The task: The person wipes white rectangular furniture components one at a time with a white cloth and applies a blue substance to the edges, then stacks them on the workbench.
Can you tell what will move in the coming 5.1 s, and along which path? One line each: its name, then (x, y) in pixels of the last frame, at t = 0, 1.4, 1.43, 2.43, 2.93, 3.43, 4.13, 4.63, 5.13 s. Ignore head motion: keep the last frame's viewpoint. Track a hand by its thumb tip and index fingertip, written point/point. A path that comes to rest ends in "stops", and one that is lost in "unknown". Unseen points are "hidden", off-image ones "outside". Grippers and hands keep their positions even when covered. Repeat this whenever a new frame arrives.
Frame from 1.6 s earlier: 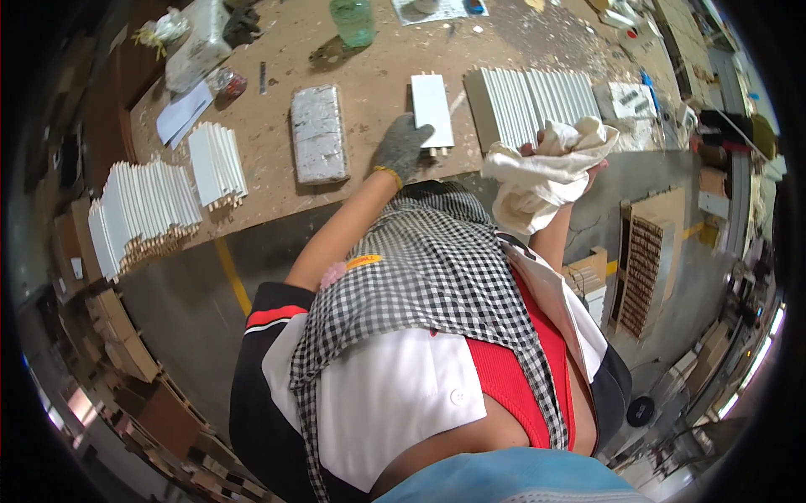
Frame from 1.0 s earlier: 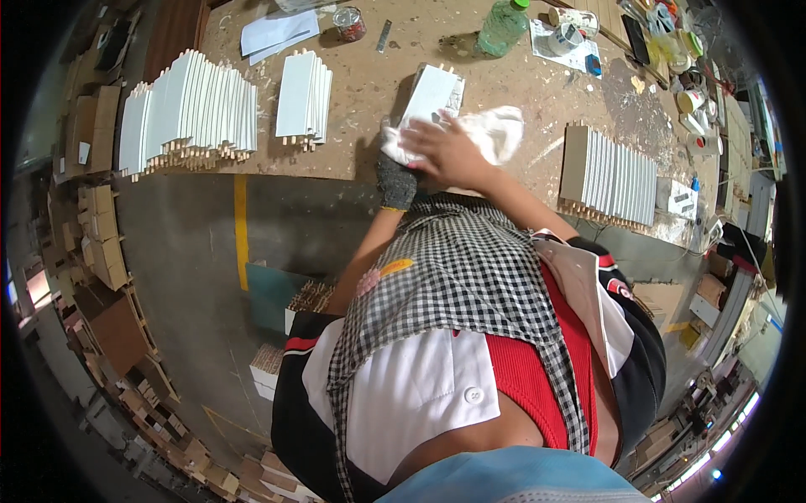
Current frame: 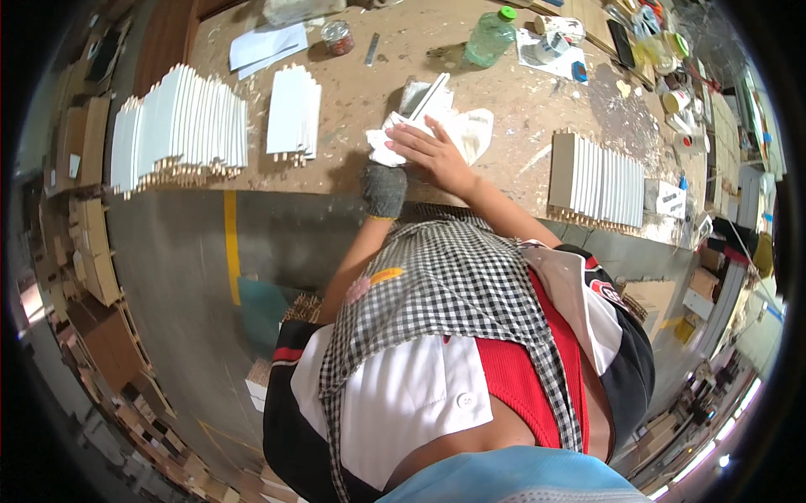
white cloth: (451, 135) (467, 132) (469, 127) (509, 154) (562, 202) (474, 154) stops
white panel with dowels: (422, 107) (432, 112) (431, 120) (318, 103) (288, 98) (280, 90) (393, 112) stops
small blue block: (579, 72) (579, 72) (579, 72) (579, 72) (579, 72) (579, 72) (529, 86) (462, 112) (468, 105)
left hand: (398, 151)/(390, 138) (441, 157)/(407, 120) (444, 157)/(409, 119) (344, 140)/(289, 127) (287, 142)/(251, 132) (295, 109)/(252, 102) (402, 112)/(395, 103) stops
right hand: (422, 148)/(401, 131) (449, 128)/(446, 116) (457, 128)/(455, 117) (531, 125)/(521, 131) (581, 176)/(572, 171) (529, 110)/(532, 100) (527, 103)/(529, 82) (471, 127)/(450, 113) (480, 120)/(461, 103)

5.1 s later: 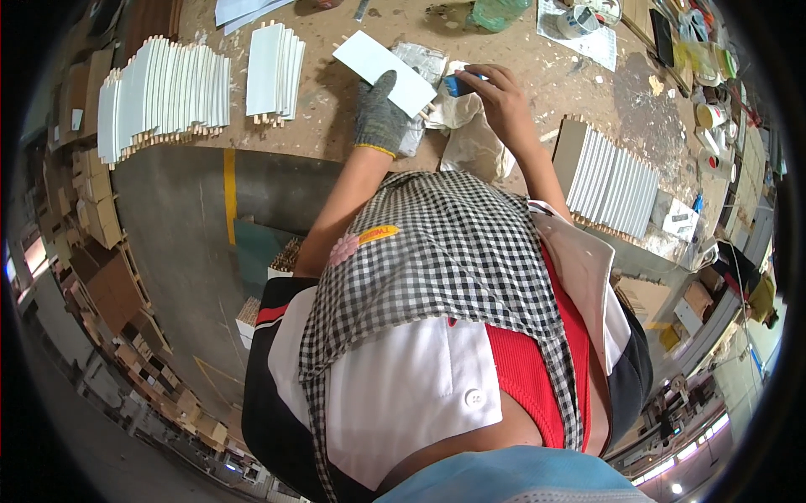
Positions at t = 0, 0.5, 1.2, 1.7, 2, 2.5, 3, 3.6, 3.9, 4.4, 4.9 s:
white cloth: (471, 133) (471, 133) (471, 133) (471, 133) (471, 133) (471, 133) (471, 133) (474, 115) (377, 128) (372, 110) (405, 111)
white panel with dowels: (385, 74) (388, 74) (387, 74) (391, 76) (385, 73) (380, 71) (379, 95) (388, 90) (408, 80) (409, 77) (391, 94)
small blue block: (457, 84) (450, 107) (437, 97) (455, 93) (342, 84) (318, 75) (603, 56) stops
left hand: (393, 73)/(389, 61) (392, 74)/(393, 65) (390, 76)/(391, 68) (394, 77)/(391, 67) (398, 75)/(395, 65) (409, 76)/(402, 63) (375, 87)/(362, 68) (402, 139)/(356, 99) (416, 141)/(391, 108) (404, 137)/(365, 108) (406, 130)/(415, 116)
right hand: (481, 92)/(459, 72) (469, 128)/(454, 97) (463, 117)/(446, 87) (477, 112)/(463, 81) (394, 78)/(356, 67) (361, 63)/(322, 61) (592, 59)/(604, 60) (490, 112)/(482, 93) (403, 124)/(383, 105) (387, 127)/(378, 104) (441, 111)/(439, 99)

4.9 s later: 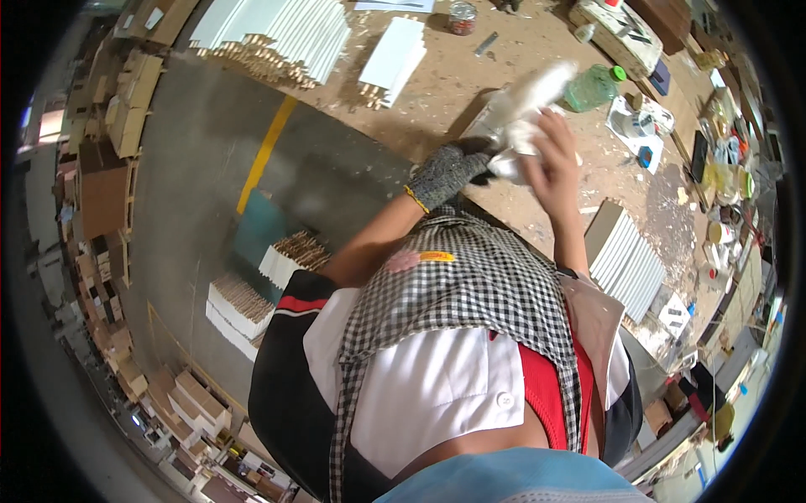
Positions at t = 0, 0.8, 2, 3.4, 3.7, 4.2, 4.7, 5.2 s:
white cloth: (529, 126) (520, 151) (517, 190) stops
white panel with dowels: (491, 119) (376, 41) (521, 106) (468, 110) stops
small blue block: (645, 156) (645, 156) (645, 156) (441, 80) (437, 83) (449, 79) (436, 79) (533, 92)
left hand: (492, 154)/(497, 148) (394, 73)/(361, 51) (418, 95)/(392, 72) (444, 119)/(446, 115) (447, 116)/(449, 110) (451, 118)/(453, 112) (454, 120)/(451, 113) (431, 141)/(437, 114)
right hand: (534, 146)/(534, 136) (514, 135)/(522, 140) (528, 120)/(535, 120) (461, 90)/(447, 72) (459, 90)/(443, 73) (475, 90)/(454, 71) (463, 90)/(440, 74) (536, 109)/(542, 86)

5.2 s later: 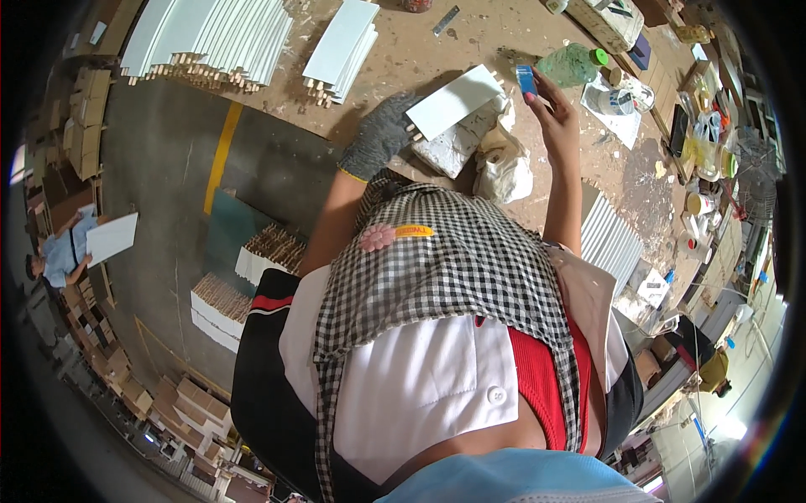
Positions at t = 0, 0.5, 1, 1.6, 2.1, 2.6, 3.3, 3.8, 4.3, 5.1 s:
white cloth: (504, 163) (504, 163) (504, 163) (429, 136) (541, 185) (554, 187) (554, 187) (554, 187) (564, 269) (609, 259)
white panel with dowels: (453, 102) (470, 100) (468, 106) (473, 97) (480, 99) (393, 27) (381, 32) stops
small blue block: (526, 80) (605, 131) (629, 142) stops
left hand: (412, 128)/(417, 99) (441, 128)/(433, 103) (455, 109)/(467, 105) (399, 96)/(441, 99) (472, 138)/(445, 87) (401, 49)/(351, 22) (356, 27)/(363, 25) (361, 40)/(369, 34) (556, 202)/(572, 184) (576, 219)/(581, 199)
right hand: (526, 95)/(531, 71) (599, 136)/(608, 128) (518, 158)/(531, 130) (426, 149)/(416, 125) (531, 182)/(547, 151) (434, 86)/(442, 67) (392, 52)/(388, 63) (447, 96)/(476, 69) (571, 239)/(573, 230) (629, 247)/(616, 231)

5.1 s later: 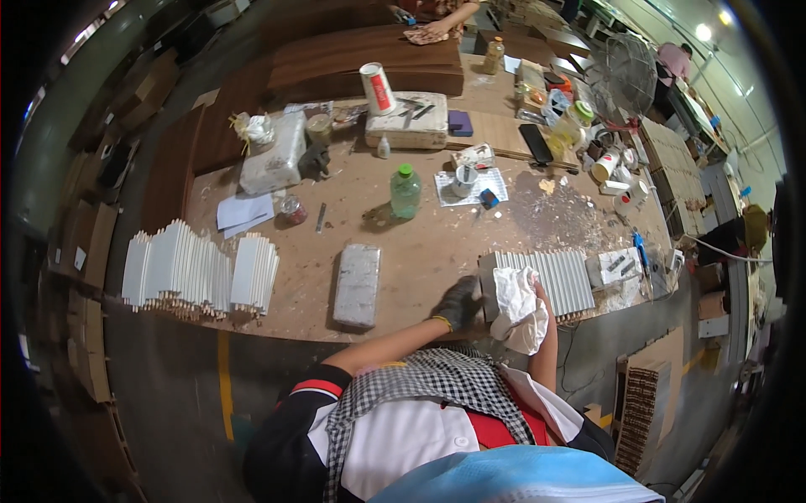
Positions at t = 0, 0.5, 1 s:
white cloth: (518, 308) (517, 326) (508, 314)
left hand: (484, 298)/(480, 279) (492, 316)/(489, 296) (478, 297)/(478, 274)
right hand: (536, 280)/(515, 279) (542, 301)/(523, 288) (540, 300)/(526, 282)

